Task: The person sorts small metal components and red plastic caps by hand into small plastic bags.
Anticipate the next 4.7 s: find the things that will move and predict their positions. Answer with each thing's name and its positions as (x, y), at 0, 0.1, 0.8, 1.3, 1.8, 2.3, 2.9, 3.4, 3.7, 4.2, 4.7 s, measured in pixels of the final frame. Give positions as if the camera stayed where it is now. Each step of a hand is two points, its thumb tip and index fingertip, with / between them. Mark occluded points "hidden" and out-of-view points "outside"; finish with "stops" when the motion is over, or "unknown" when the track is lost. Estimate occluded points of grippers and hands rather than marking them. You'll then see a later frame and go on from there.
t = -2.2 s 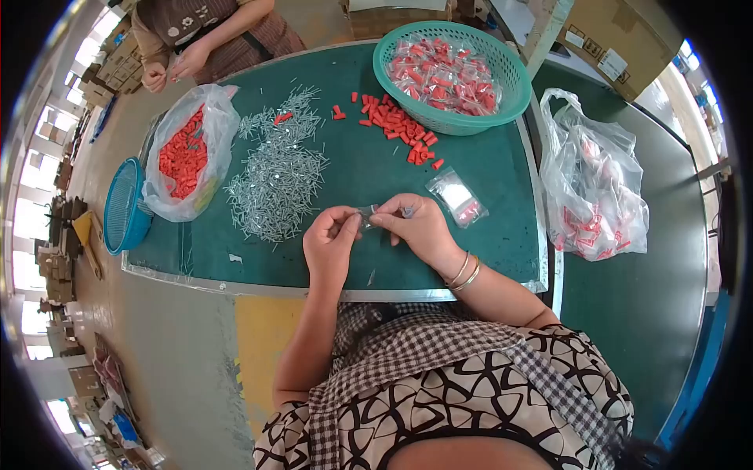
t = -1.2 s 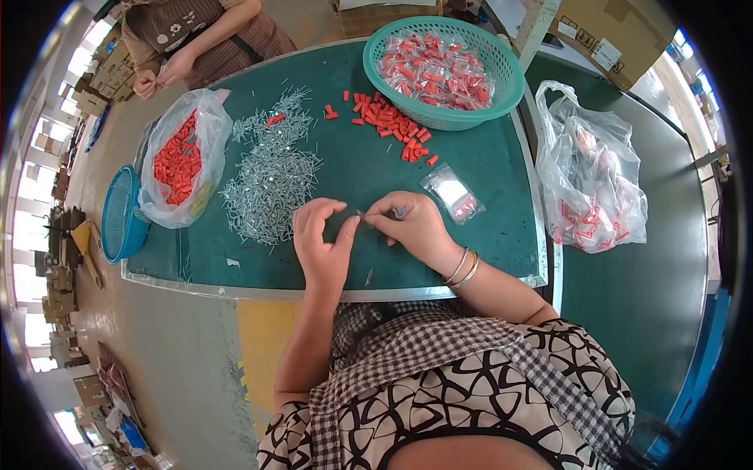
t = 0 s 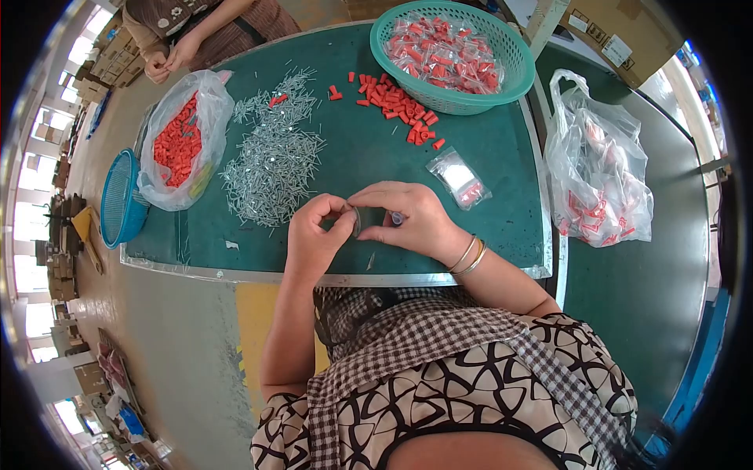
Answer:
small clear zip bag: (356, 220) (358, 219) (369, 220) (368, 213) (363, 215) (364, 216) (365, 219) (361, 228) (360, 226) (367, 208) (370, 203)
pinch of small metal nails: hidden hidden hidden hidden hidden hidden hidden hidden (325, 139) (331, 164) (337, 176)
left hand: (348, 216)/(347, 215) (348, 213)/(347, 212) (350, 230)/(362, 217) (344, 215)/(345, 205) (316, 162)/(318, 159) (308, 133)/(308, 130) (319, 127)/(316, 125) (315, 158)/(318, 154) (317, 155)/(319, 149) (328, 159)/(327, 154) (331, 177)/(333, 165)
right hand: (366, 242)/(353, 200) (363, 245)/(353, 205) (361, 238)/(357, 205) (364, 233)/(360, 206) (361, 236)/(357, 208) (361, 237)/(358, 210) (362, 239)/(358, 210) (360, 246)/(355, 219) (359, 245)/(355, 220) (366, 228)/(365, 200) (365, 219)/(366, 196)

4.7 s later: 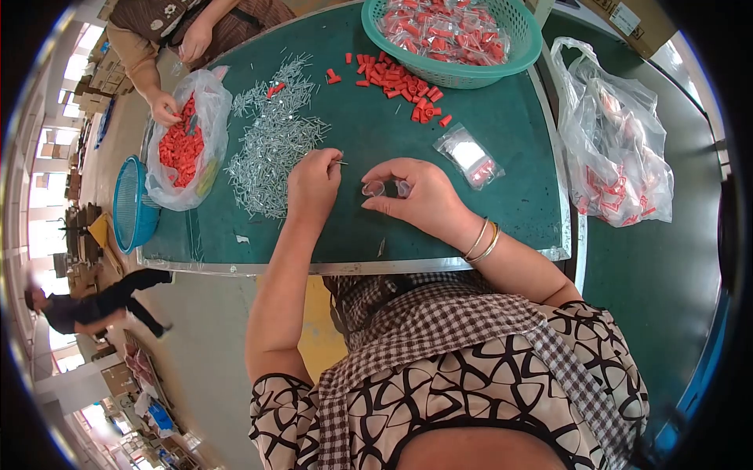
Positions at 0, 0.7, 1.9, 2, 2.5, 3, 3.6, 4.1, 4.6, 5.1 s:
red plastic cap: hidden hidden hidden hidden (428, 105) (358, 134) (375, 204) (379, 191) hidden hidden
red plastic cap: hidden hidden hidden (450, 115) (450, 115) (450, 115) (450, 115) (377, 124) (383, 193) hidden
left hand: (335, 164)/(336, 151) (336, 164)/(332, 161) (342, 170)/(340, 157) (352, 149)/(352, 141) (430, 117)/(426, 100) (350, 143)/(355, 132) (370, 144)/(373, 134) (359, 140)/(360, 131) (343, 204)/(356, 190) (347, 196)/(349, 191)
right hand: (369, 207)/(369, 183) (367, 206)/(370, 183) (372, 211)/(368, 180) (372, 216)/(366, 184) (372, 219)/(367, 187) (374, 204)/(374, 171) (373, 228)/(365, 195) (376, 215)/(371, 182) (371, 215)/(366, 184) (369, 212)/(365, 177)

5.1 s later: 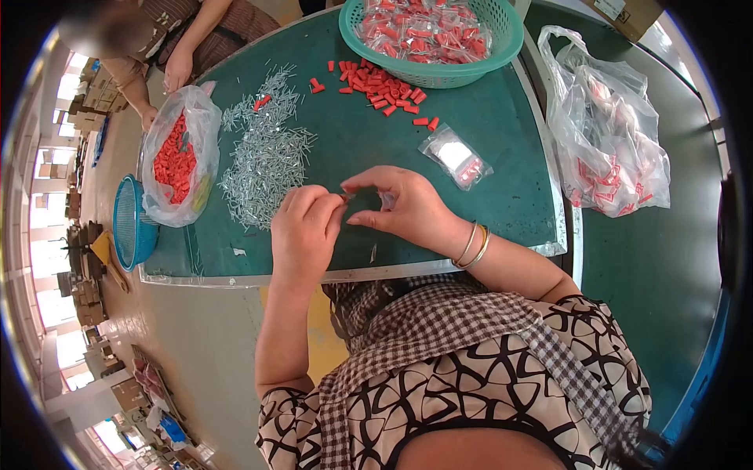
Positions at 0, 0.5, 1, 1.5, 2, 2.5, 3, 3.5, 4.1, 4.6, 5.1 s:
bundle of empty clear zip bags: (387, 200) (388, 199) (384, 202) (382, 198) (388, 186) (396, 166) (372, 191) (372, 186) (379, 187) (379, 194) (399, 167)
small clear zip bag: hidden hidden hidden hidden hidden hidden hidden hidden hidden (363, 200) (355, 187)
left hand: (334, 205)/(334, 201) (338, 210)/(336, 202) (339, 212)/(338, 207) (339, 213)/(336, 210) (324, 196)/(320, 195) (326, 116)/(327, 103) (354, 191)/(349, 185) (356, 191)/(351, 187) (346, 193)/(345, 188) (361, 196)/(355, 194) (331, 189)/(334, 186)
right hand: (355, 220)/(349, 186) (360, 210)/(358, 199) (362, 208)/(360, 202) (356, 212)/(360, 209) (364, 193)/(367, 190) (385, 159)/(360, 141) (364, 188)/(338, 169) (361, 185)/(339, 176) (372, 171)/(349, 170) (362, 185)/(341, 179) (389, 160)/(374, 155)

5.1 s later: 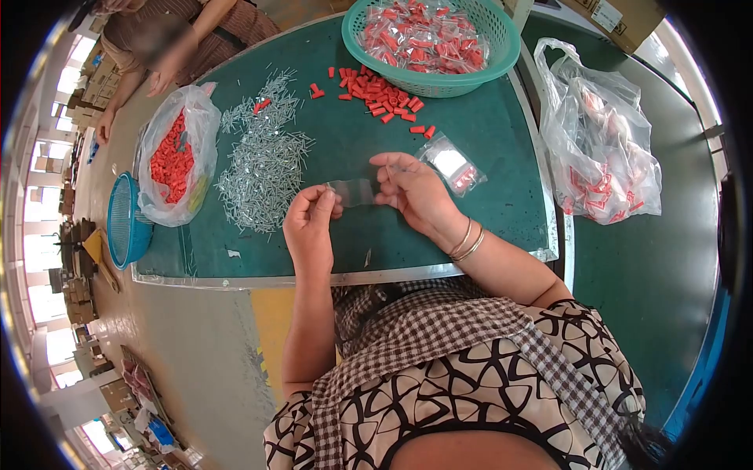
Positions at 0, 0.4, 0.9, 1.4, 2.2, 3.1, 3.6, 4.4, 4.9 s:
bundle of empty clear zip bags: (395, 173) hidden hidden hidden hidden (372, 208) (377, 210) (379, 204) (377, 214)
small clear zip bag: (352, 192) (340, 188) (350, 173) (361, 209) (344, 221) (344, 214) (349, 221) (344, 219) (337, 197)
left hand: (328, 192)/(331, 190) (323, 192)/(319, 195) (360, 192)/(358, 190) (351, 191)/(354, 177) (342, 232)/(336, 229) (339, 218)/(338, 212) (342, 220)/(342, 217) (335, 215)/(335, 213) (344, 215)/(339, 216)
right hand: (386, 165)/(371, 161) (356, 194)/(367, 216) (362, 182)/(358, 191) (361, 187)/(356, 199) (360, 188)/(354, 203) (350, 221)/(353, 217) (351, 215)/(359, 216) (354, 215)/(353, 217) (359, 218)/(362, 213)

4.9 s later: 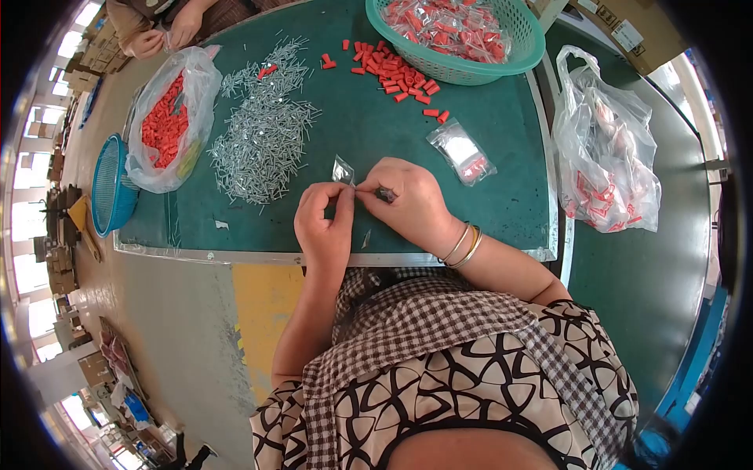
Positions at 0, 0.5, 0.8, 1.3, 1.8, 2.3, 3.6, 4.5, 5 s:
bundle of empty clear zip bags: (386, 194) (389, 193) (383, 210) (379, 210) (379, 196) (373, 203) (374, 218) (380, 214) (383, 211)
small clear zip bag: (344, 172) (341, 186) (343, 207) (345, 209) (359, 222) (357, 227) (359, 225) (355, 222) (362, 213)
left hand: (349, 191)/(344, 192) (336, 194)/(333, 195) (329, 204)/(329, 207) (335, 207)/(334, 208) (335, 203)/(341, 196) (343, 238)/(341, 216) (339, 228)/(342, 219) (347, 224)/(353, 218) (344, 224)/(356, 213)
right hand: (365, 196)/(369, 191) (365, 203)/(358, 173) (359, 229)/(338, 185) (351, 228)/(342, 192) (354, 209)/(349, 186) (362, 216)/(350, 195) (356, 254)/(345, 219) (352, 238)/(342, 206) (353, 239)/(348, 212)

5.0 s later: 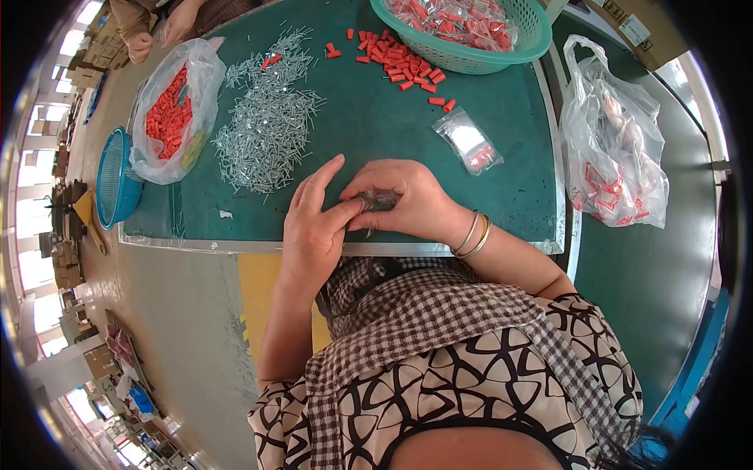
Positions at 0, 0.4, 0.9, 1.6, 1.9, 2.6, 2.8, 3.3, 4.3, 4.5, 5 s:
bundle of empty clear zip bags: (387, 199) (388, 184) (384, 189) (380, 191) (381, 191) (381, 192) (383, 187) (383, 183) (397, 183) (401, 174) (403, 162)
small clear zip bag: (366, 201) (358, 190) (356, 194) (354, 197) (354, 196) (354, 197) (354, 192) (360, 189) (365, 186) (369, 177) (373, 164)
pinch of small metal nails: hidden hidden hidden (300, 185) (303, 186) (309, 185) (298, 184) (346, 187) hidden hidden hidden
red plastic cap: hidden hidden hidden hidden hidden (407, 84) (407, 84) (407, 84) (407, 84) (404, 85) (376, 168)
left hand: (348, 212)/(359, 201) (285, 195)/(290, 183) (280, 189)/(278, 176) (288, 188)/(292, 175) (290, 187)/(296, 178) (301, 187)/(298, 182) (298, 185)/(297, 179) (345, 193)/(341, 183) (401, 90)/(398, 77) (401, 89)/(398, 76) (350, 159)/(356, 144)
right hand: (356, 228)/(351, 200) (355, 215)/(353, 185) (357, 216)/(351, 191) (357, 217)/(349, 192) (357, 218)/(349, 193) (358, 217)/(350, 192) (353, 217)/(348, 183) (353, 214)/(349, 179) (363, 212)/(359, 178) (367, 206)/(363, 169) (363, 189)/(361, 151)

